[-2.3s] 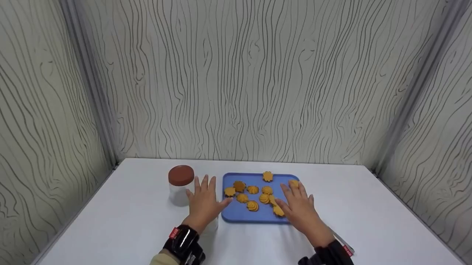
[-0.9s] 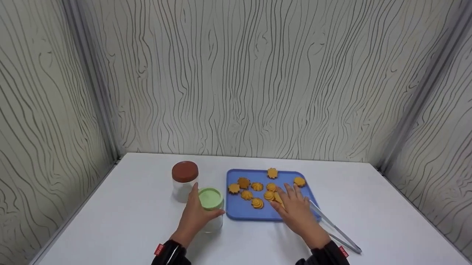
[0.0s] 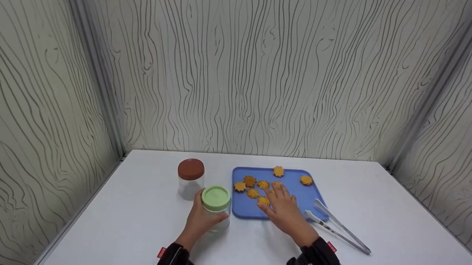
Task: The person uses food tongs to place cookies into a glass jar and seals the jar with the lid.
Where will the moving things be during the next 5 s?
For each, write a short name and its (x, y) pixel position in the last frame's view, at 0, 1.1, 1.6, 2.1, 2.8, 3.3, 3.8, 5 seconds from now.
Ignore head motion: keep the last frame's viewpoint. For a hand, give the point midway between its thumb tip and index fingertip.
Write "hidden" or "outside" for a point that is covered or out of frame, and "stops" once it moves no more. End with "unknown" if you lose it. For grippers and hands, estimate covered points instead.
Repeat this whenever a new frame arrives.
right hand: (266, 203) (221, 203) (212, 197) (212, 197) (209, 201) (209, 205) (207, 208) (208, 202)

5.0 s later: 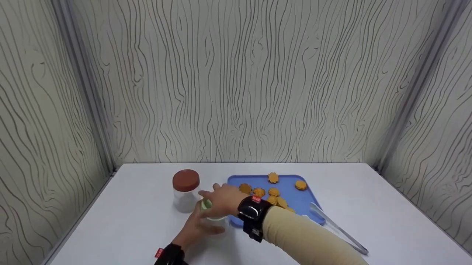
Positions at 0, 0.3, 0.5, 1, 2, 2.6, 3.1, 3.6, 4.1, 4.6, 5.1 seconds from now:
light green jar lid: (212, 204) (211, 204) (211, 205) (212, 205) (235, 194) (256, 197) (265, 195) (275, 193) (284, 194) (294, 195) (311, 194)
right hand: (205, 213) (209, 213) (211, 216) (214, 216) (235, 203) (255, 205) (263, 203) (273, 201) (282, 201) (292, 201) (309, 201)

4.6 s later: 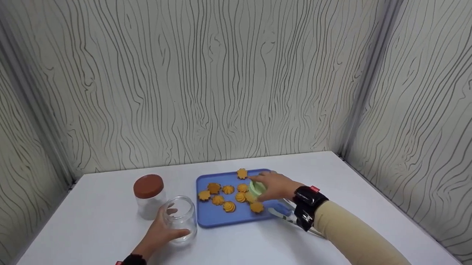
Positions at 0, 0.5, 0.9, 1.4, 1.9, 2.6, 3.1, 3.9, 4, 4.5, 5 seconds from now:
light green jar lid: (258, 189) (274, 187) (281, 186) (293, 189) (300, 193) (303, 201) stops
right hand: (258, 196) (275, 193) (281, 193) (293, 195) (299, 199) (302, 206) (302, 200) (297, 207) (297, 208) (293, 214) (295, 220)

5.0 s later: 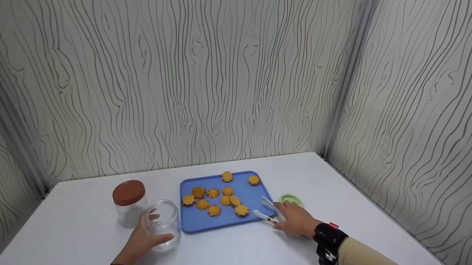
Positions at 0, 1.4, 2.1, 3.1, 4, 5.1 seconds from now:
metal food tongs: (280, 218) (261, 215) (260, 212) (244, 203) (228, 199) (210, 203)
flat flower-shaped cookie: (241, 211) (241, 210) (241, 206) (223, 197) (207, 193) (188, 198)
right hand: (280, 221) (262, 221) (261, 217) (245, 209) (228, 204) (211, 208)

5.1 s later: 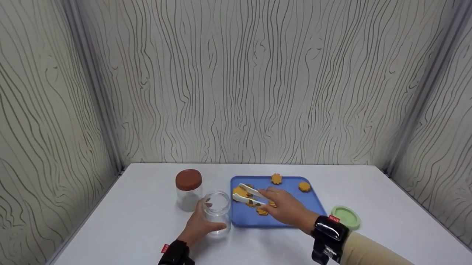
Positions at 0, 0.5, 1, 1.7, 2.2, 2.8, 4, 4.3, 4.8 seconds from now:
metal food tongs: (263, 201) (248, 203) (240, 205) (240, 206) (247, 204) (268, 207) (283, 213) stops
flat flower-shaped cookie: (240, 193) (225, 194) (218, 198) (215, 201) (216, 227) stops
right hand: (263, 205) (249, 207) (242, 209) (240, 210) (248, 208) (271, 212) (284, 219) stops

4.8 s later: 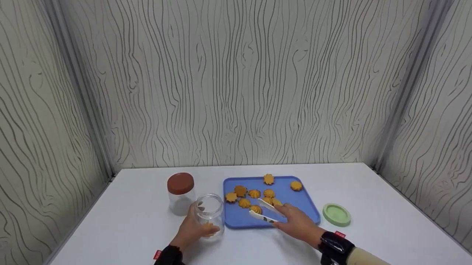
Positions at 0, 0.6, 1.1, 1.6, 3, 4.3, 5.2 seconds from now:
metal food tongs: (277, 216) (277, 217) (277, 217) (276, 217) (272, 208) (243, 207) (238, 206)
swirl-shaped cookie: (256, 211) (256, 211) (256, 211) (255, 210) (249, 199) (218, 198) (208, 223)
right hand: (279, 222) (278, 222) (278, 221) (276, 223) (273, 214) (245, 211) (239, 211)

